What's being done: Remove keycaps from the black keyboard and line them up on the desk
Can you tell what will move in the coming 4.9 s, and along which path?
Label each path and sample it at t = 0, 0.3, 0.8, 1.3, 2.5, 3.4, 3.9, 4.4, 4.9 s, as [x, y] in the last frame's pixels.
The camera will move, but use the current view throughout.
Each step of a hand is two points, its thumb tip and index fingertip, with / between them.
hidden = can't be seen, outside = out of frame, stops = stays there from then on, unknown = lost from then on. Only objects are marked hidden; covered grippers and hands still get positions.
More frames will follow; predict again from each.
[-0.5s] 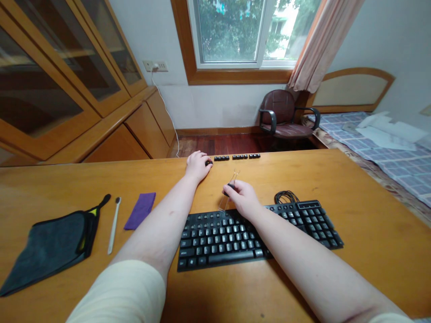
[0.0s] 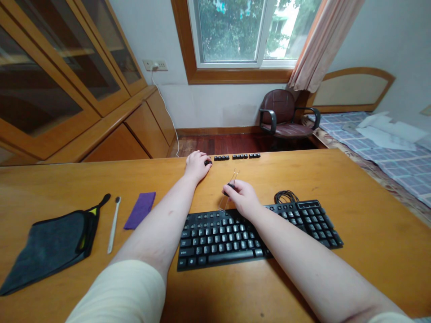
wire keycap puller: [232, 185] [231, 185] [232, 186] [224, 201] [223, 211] [242, 192] [235, 191] [232, 198] [230, 201]
black keycap: hidden hidden [225, 222] [225, 222] hidden [230, 209] [217, 208] [213, 211] [214, 213]
left hand: [210, 164]/[210, 161] [210, 164]/[210, 162] [204, 150]/[206, 148] [227, 230]/[224, 208] [228, 230]/[223, 208] [228, 230]/[225, 208] [220, 218]/[218, 205] [216, 214]/[216, 206] [218, 217]/[218, 209]
right hand: [224, 187]/[225, 194] [224, 187]/[224, 194] [225, 186]/[226, 194] [220, 208]/[225, 210] [217, 224]/[218, 222] [227, 191]/[232, 204] [222, 194]/[223, 199] [218, 207]/[219, 208] [218, 210]/[219, 211]

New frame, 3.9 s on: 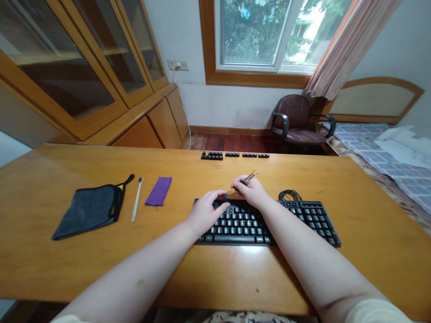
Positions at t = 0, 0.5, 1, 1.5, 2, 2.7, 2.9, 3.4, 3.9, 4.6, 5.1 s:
wire keycap puller: [244, 182] [240, 188] [238, 190] [238, 187] [237, 188] [235, 191] [235, 191] [247, 179] [265, 169] [262, 171] [261, 171]
black keycap: [226, 196] [222, 198] [222, 200] [222, 196] [220, 195] [219, 191] [220, 191] [218, 158] [230, 164] [226, 160] [227, 159]
left hand: [227, 204]/[227, 193] [224, 200]/[225, 194] [226, 203]/[227, 197] [225, 201]/[221, 193] [223, 196]/[225, 193] [219, 191]/[221, 188] [222, 193]/[221, 188] [218, 160]/[219, 158] [230, 166]/[233, 165] [228, 162]/[229, 160] [225, 161]/[226, 160]
right hand: [232, 183]/[232, 188] [228, 193]/[228, 195] [227, 196]/[227, 197] [226, 193]/[225, 195] [226, 193]/[224, 195] [224, 198]/[223, 198] [225, 198]/[222, 198] [237, 177]/[236, 181] [259, 164]/[251, 168] [255, 165]/[249, 169] [253, 165]/[249, 170]

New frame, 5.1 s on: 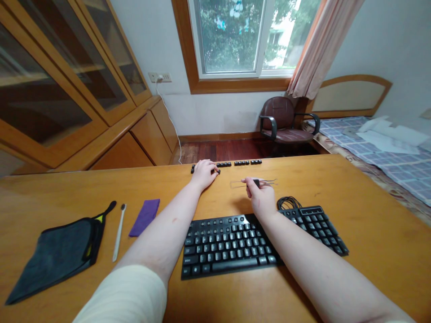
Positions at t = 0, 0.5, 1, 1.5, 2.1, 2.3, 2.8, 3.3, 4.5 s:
wire keycap puller: [255, 183] [255, 184] [254, 184] [255, 184] [255, 184] [254, 183] [256, 183] [245, 198] [236, 220]
left hand: [217, 173]/[218, 172] [218, 171]/[219, 170] [217, 170]/[217, 169] [217, 170]/[217, 169] [216, 170]/[217, 169] [216, 170]/[217, 169] [210, 162]/[210, 160] [236, 241]/[230, 216] [236, 242]/[228, 216]
right hand: [246, 178]/[242, 182] [246, 179]/[241, 183] [246, 179]/[241, 183] [245, 179]/[240, 183] [246, 179]/[240, 183] [246, 179]/[241, 182] [251, 177]/[240, 185] [234, 201]/[241, 203] [227, 234]/[229, 231]

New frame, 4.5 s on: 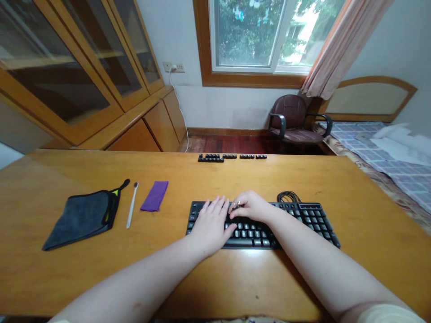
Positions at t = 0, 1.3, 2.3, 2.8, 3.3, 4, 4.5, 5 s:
wire keycap puller: [236, 205] [262, 180] [255, 183] [251, 188] [259, 183] stops
black keycap: hidden [241, 189] [240, 189] [236, 186] [228, 161] [229, 167] [230, 167] [231, 162]
left hand: [235, 225]/[230, 202] [242, 195]/[243, 188] [242, 193]/[241, 188] [235, 186]/[235, 183] [230, 166]/[229, 162] [230, 170]/[230, 169] [229, 170]/[230, 168] [231, 164]/[232, 162]
right hand: [228, 216]/[229, 215] [255, 177]/[248, 184] [247, 182]/[240, 190] [242, 188]/[240, 198] [252, 180]/[244, 188] [251, 181]/[244, 190] stops

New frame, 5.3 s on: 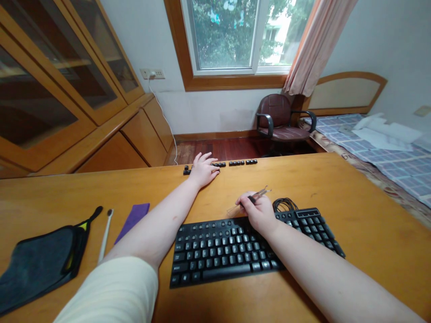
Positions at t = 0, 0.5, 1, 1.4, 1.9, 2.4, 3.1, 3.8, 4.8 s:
wire keycap puller: [251, 199] [251, 200] [251, 200] [251, 200] [251, 200] [251, 199] [252, 200] [244, 205] [227, 229]
left hand: [219, 172]/[220, 170] [216, 170]/[217, 169] [215, 171]/[218, 169] [215, 171]/[217, 170] [215, 171]/[216, 169] [214, 171]/[217, 169] [226, 221]/[225, 212] [231, 278]/[232, 239] [240, 283]/[238, 236]
right hand: [241, 197]/[237, 208] [240, 197]/[237, 209] [241, 197]/[236, 208] [241, 198]/[237, 208] [241, 198]/[236, 207] [240, 198]/[236, 207] [241, 197]/[238, 209] [235, 212]/[236, 212] [222, 239]/[222, 240]

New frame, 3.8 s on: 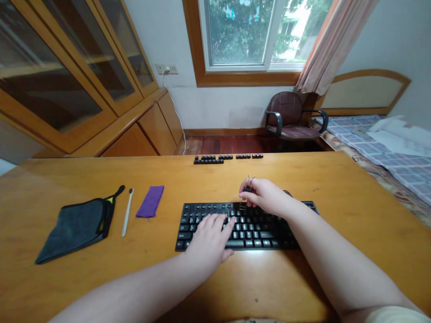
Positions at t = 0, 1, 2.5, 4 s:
wire keycap puller: [248, 190] [231, 209] [254, 180] [251, 186]
black keycap: [232, 214] hidden [237, 190] [233, 186]
left hand: [232, 252]/[235, 219] [240, 256]/[240, 218] [239, 191]/[234, 180] [239, 190]/[237, 181]
right hand: [240, 195]/[240, 196] [227, 216]/[227, 218] [245, 178]/[241, 185] [243, 185]/[237, 191]

